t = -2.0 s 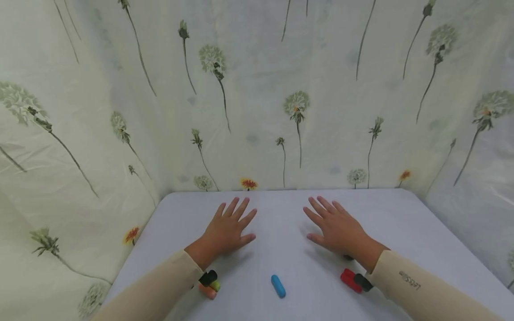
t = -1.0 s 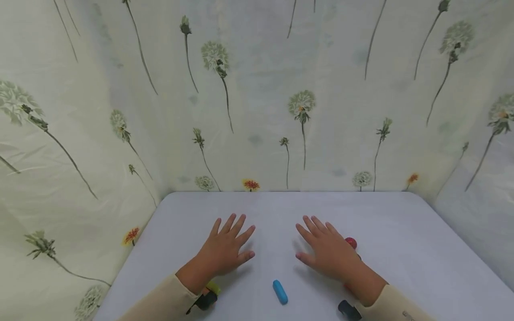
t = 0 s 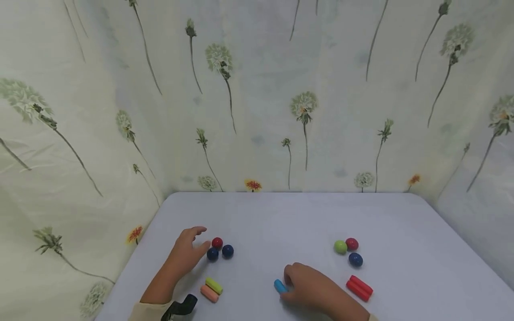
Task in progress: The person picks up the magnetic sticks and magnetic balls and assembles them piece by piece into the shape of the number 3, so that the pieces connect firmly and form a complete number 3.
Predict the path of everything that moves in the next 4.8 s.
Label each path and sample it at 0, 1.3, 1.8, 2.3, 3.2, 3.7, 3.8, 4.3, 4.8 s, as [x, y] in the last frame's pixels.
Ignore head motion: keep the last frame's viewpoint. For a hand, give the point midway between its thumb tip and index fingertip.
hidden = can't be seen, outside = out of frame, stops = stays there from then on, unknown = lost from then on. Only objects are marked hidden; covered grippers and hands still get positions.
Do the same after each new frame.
light blue magnetic stick: [282, 288] [285, 266] [286, 266] [286, 264] [286, 265] [286, 264] [285, 263] [286, 261] [286, 259]
dark blue magnetic ball: [213, 254] [214, 256] [218, 258] [223, 260] [246, 265] [253, 260] [256, 260] [267, 257] [271, 257]
left hand: [221, 232] [225, 252] [230, 255] [235, 256] [257, 261] [265, 257] [266, 256] [277, 252] [280, 252]
right hand: [291, 284] [296, 263] [296, 263] [297, 261] [297, 259] [297, 260] [297, 260] [297, 257] [298, 254]

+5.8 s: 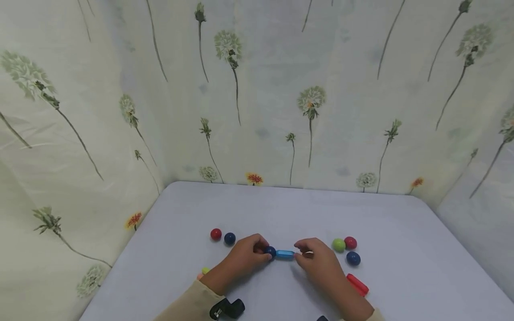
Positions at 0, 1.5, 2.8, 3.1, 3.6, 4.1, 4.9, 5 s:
dark blue magnetic ball: [353, 259] [354, 259] [341, 255] [323, 257] [309, 256] [301, 255] stops
right hand: [303, 247] [359, 254] [347, 252] [330, 256] [315, 255] [308, 252] [316, 252] [319, 252]

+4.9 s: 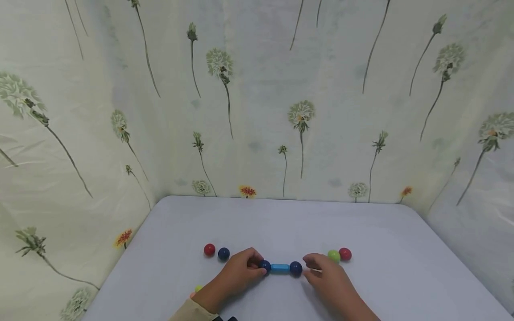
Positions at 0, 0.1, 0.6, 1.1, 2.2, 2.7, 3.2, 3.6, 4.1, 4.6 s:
red magnetic stick: hidden hidden hidden hidden [352, 295] [355, 296] [356, 295] [354, 287] [347, 280] [333, 274]
right hand: [311, 264] [314, 263] [334, 268] [348, 279] [356, 291] [359, 294] [358, 294] [356, 286] [348, 278] [336, 271]

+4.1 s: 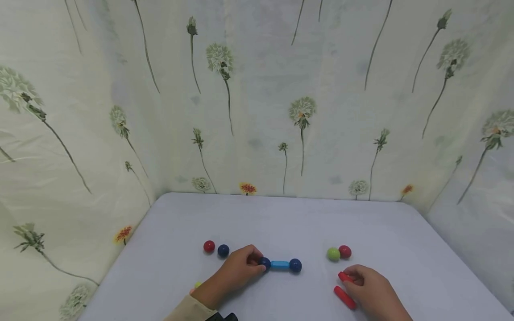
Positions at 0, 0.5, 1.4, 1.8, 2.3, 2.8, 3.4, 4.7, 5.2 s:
red magnetic stick: [346, 278] [333, 272] [303, 244] [300, 240] [295, 243] [293, 244] [294, 245] stops
right hand: [348, 276] [336, 269] [311, 242] [307, 238] [306, 237] [306, 238] stops

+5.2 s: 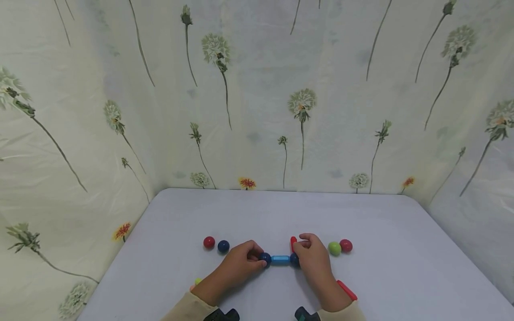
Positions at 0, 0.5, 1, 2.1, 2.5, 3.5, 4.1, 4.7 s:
red magnetic ball: [346, 245] [346, 245] [346, 245] [346, 245] [346, 246] [348, 241] [318, 234] [302, 232]
left hand: [275, 255] [276, 255] [279, 253] [297, 257] [297, 258] stops
right hand: [307, 237] [319, 227] [348, 228] [358, 241] [355, 243] [356, 236] [327, 231] [311, 228]

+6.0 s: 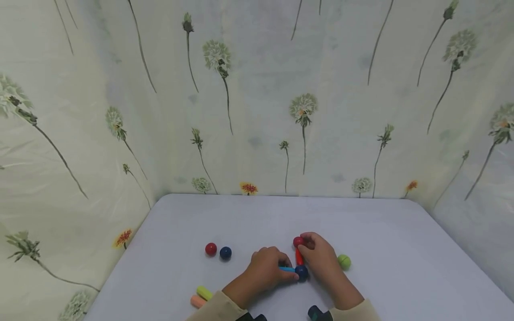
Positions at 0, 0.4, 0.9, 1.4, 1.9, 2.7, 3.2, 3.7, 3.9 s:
left hand: [303, 270] [304, 271] [303, 271] [303, 270] [303, 270] [302, 267] [288, 268] [281, 269] [281, 269]
right hand: [308, 238] [308, 238] [309, 237] [310, 236] [311, 235] [330, 249] [341, 266] [349, 285] [352, 290]

